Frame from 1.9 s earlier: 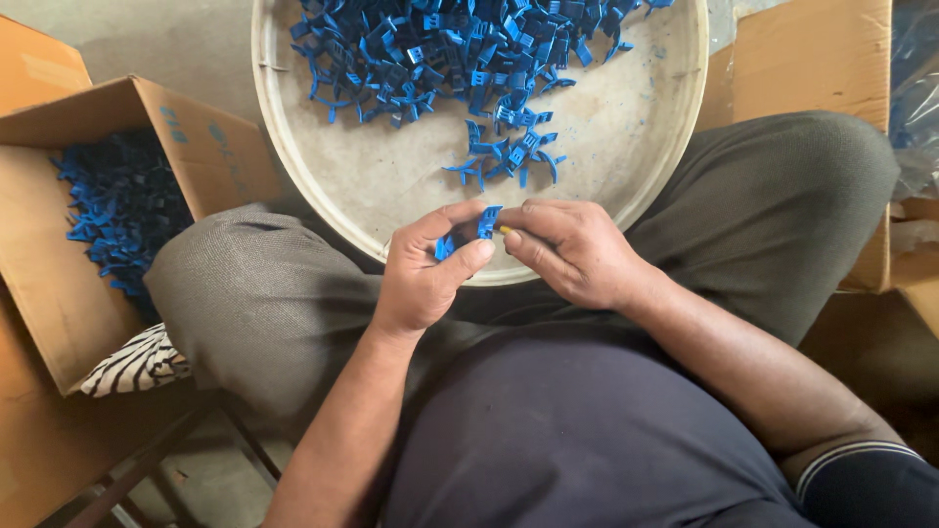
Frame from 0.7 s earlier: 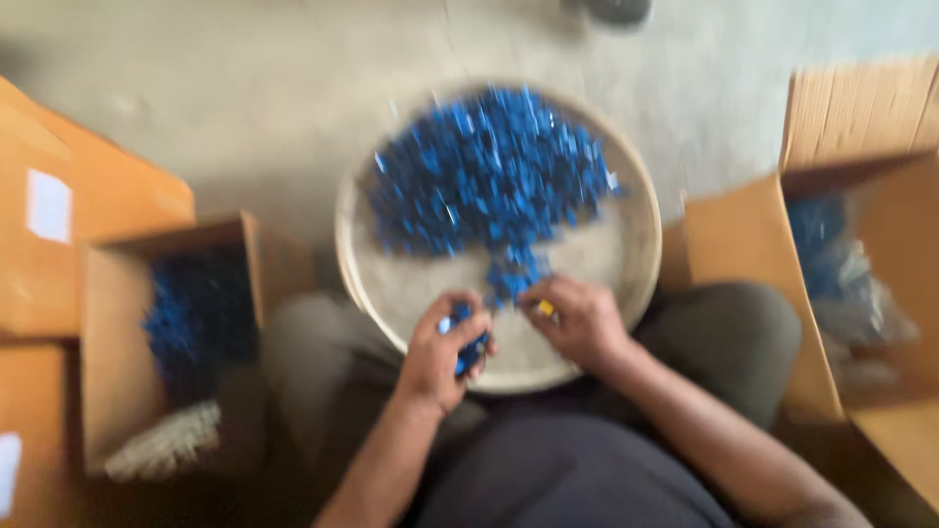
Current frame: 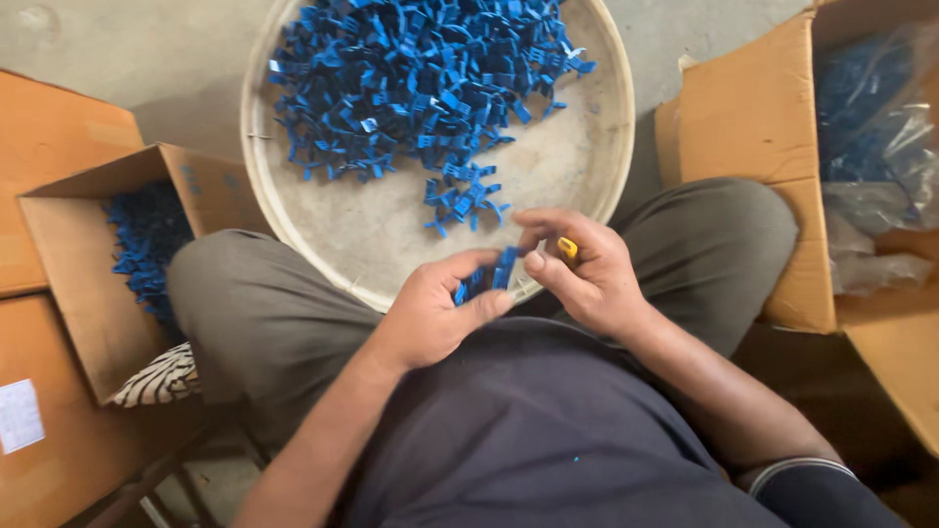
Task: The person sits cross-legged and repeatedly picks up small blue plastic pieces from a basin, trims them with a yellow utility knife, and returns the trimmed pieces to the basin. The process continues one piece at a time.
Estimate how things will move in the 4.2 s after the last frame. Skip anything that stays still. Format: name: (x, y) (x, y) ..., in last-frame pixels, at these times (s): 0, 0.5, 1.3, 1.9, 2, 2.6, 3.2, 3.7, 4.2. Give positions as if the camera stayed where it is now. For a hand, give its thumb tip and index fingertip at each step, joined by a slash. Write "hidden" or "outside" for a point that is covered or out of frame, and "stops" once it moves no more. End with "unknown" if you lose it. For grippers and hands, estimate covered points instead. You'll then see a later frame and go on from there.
yellow utility knife: (566, 249) (564, 246) (530, 235) (508, 257) (508, 261) (525, 245) (513, 260) (586, 189) (538, 192)
handful of blue plastic pieces: (469, 285) (461, 264) (448, 258) (454, 268) (455, 270) (458, 267) (463, 274) (431, 271) (432, 274)
small blue plastic piece: (505, 267) (501, 241) (481, 235) (491, 248) (491, 252) (491, 247) (496, 256) hidden hidden
left hand: (508, 299)/(510, 260) (502, 266)/(499, 242) (483, 263)/(489, 230) (488, 271)/(494, 240) (492, 273)/(495, 241) (494, 273)/(497, 241) (500, 280)/(505, 254) (441, 252)/(439, 235) (440, 262)/(446, 225)
right hand: (530, 259)/(520, 234) (521, 247)/(527, 244) (509, 267)/(501, 233) (512, 268)/(500, 247) (511, 270)/(501, 250) (523, 249)/(511, 240) (516, 261)/(513, 260) (566, 195)/(562, 205) (528, 204)/(541, 197)

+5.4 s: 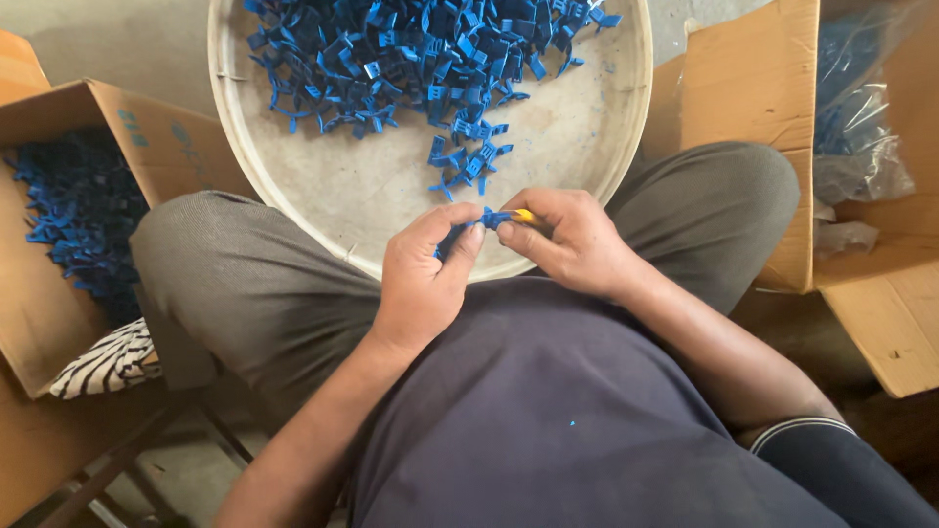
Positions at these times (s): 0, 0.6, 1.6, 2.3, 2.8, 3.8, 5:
yellow utility knife: (522, 216) (526, 241) (512, 236) (515, 240) (512, 230) hidden (567, 218)
handful of blue plastic pieces: (439, 251) (463, 243) (464, 239) (465, 249) (460, 250) (446, 239) hidden
left hand: (479, 229)/(480, 212) (494, 244)/(504, 217) (492, 246)/(497, 214) (496, 255)/(500, 221) (496, 255)/(497, 228) (480, 252)/(477, 215) (446, 212)/(437, 169)
right hand: (504, 233)/(505, 226) (502, 266)/(506, 271) (516, 244)/(506, 223) (516, 245)/(509, 229) (515, 230)/(503, 228) (536, 220)/(516, 242) (553, 204)/(538, 203)

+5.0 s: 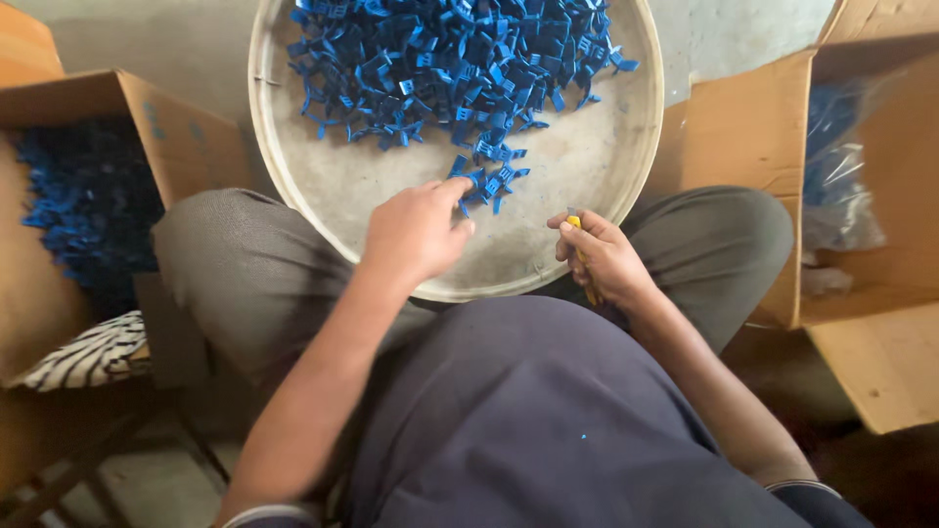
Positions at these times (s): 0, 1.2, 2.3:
yellow utility knife: (578, 242) (539, 265) (548, 247)
left hand: (471, 225)/(466, 185) (523, 282)/(524, 245) (532, 272)/(530, 236)
right hand: (567, 228)/(552, 226) (541, 270)/(527, 252) (554, 251)/(523, 245)

